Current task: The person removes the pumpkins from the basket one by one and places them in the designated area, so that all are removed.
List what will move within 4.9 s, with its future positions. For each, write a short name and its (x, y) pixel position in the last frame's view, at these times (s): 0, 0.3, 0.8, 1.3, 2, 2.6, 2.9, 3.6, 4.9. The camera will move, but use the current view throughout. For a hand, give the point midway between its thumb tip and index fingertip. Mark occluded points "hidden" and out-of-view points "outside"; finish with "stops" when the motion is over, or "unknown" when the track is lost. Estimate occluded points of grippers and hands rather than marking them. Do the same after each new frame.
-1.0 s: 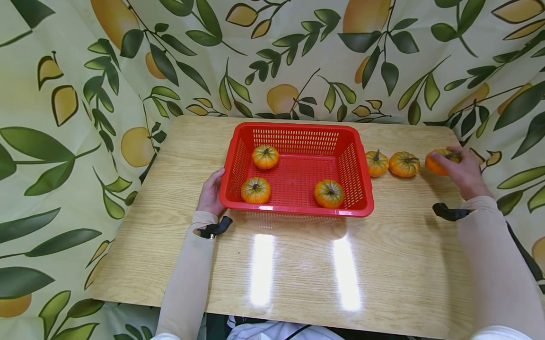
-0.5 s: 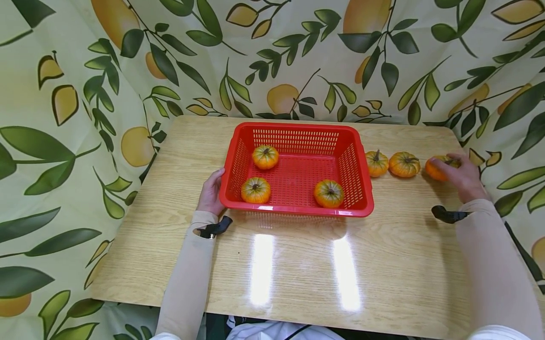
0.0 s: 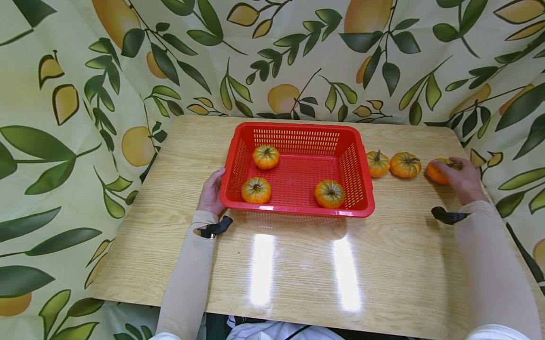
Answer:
right hand: (454, 158) (453, 159) (453, 160) (475, 144) (453, 110) (394, 119) (371, 127) (331, 151) (322, 180)

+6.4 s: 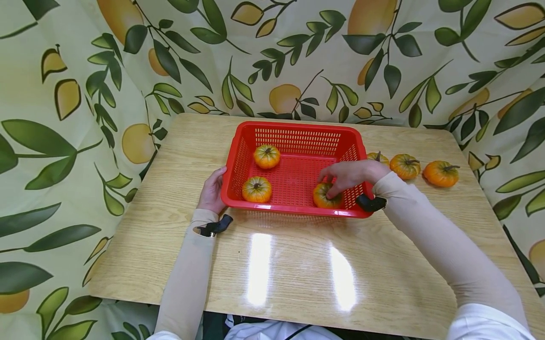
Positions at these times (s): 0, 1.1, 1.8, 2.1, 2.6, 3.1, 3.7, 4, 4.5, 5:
small orange pumpkin: (327, 195) (327, 177) (336, 162) (343, 158) (358, 145) (375, 143) (398, 145) (402, 150) (405, 163) (400, 174)
right hand: (326, 192) (335, 173) (344, 154) (349, 149) (369, 132) (388, 131) (416, 133) (422, 140) (423, 153) (416, 165)

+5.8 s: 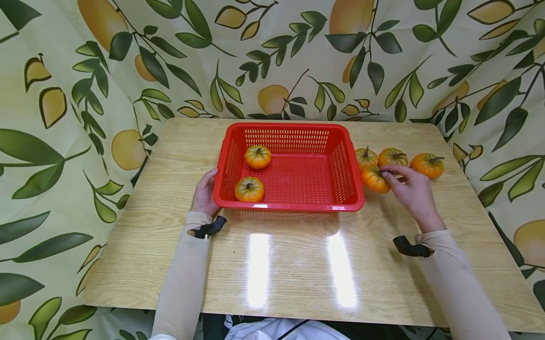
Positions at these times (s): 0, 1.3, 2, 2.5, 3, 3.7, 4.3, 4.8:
small orange pumpkin: (376, 178) (370, 188) stops
right hand: (388, 171) (378, 184) (377, 183) (378, 164) (361, 146) (333, 127) (289, 113) (261, 115)

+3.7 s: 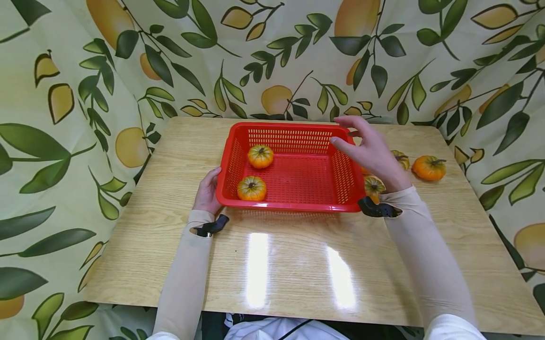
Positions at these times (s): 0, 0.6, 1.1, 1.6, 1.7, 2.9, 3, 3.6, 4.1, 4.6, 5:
right hand: (337, 128) (294, 114) (266, 115) (254, 124) (254, 125) (252, 157) stops

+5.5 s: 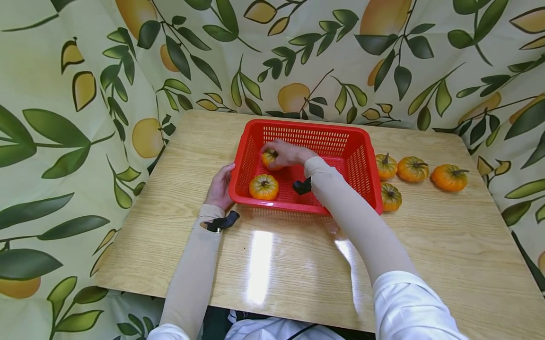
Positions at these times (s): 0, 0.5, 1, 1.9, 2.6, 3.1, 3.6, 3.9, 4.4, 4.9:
small orange pumpkin: (272, 159) (272, 159) (275, 163) (305, 162) (323, 158) (339, 155) (362, 151) (376, 150) (401, 153) (416, 160)
right hand: (267, 161) (266, 162) (270, 167) (300, 166) (317, 161) (333, 154) (351, 150) (366, 148) (392, 146) (410, 154)

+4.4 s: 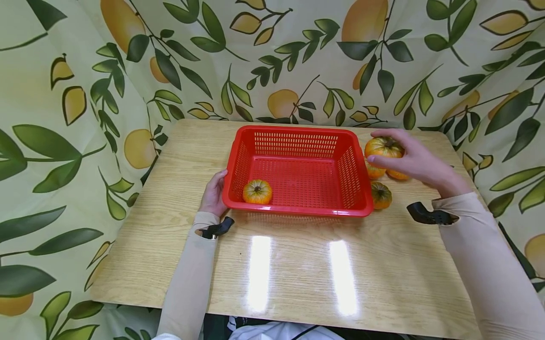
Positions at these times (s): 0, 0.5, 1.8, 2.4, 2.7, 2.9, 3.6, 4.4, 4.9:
small orange pumpkin: (384, 152) (400, 158) (416, 179) (414, 187) (412, 190) (412, 192) (411, 195) (413, 199) (415, 200)
right hand: (376, 146) (394, 153) (412, 171) (410, 178) (409, 181) (410, 183) (408, 187) (411, 185) (419, 166)

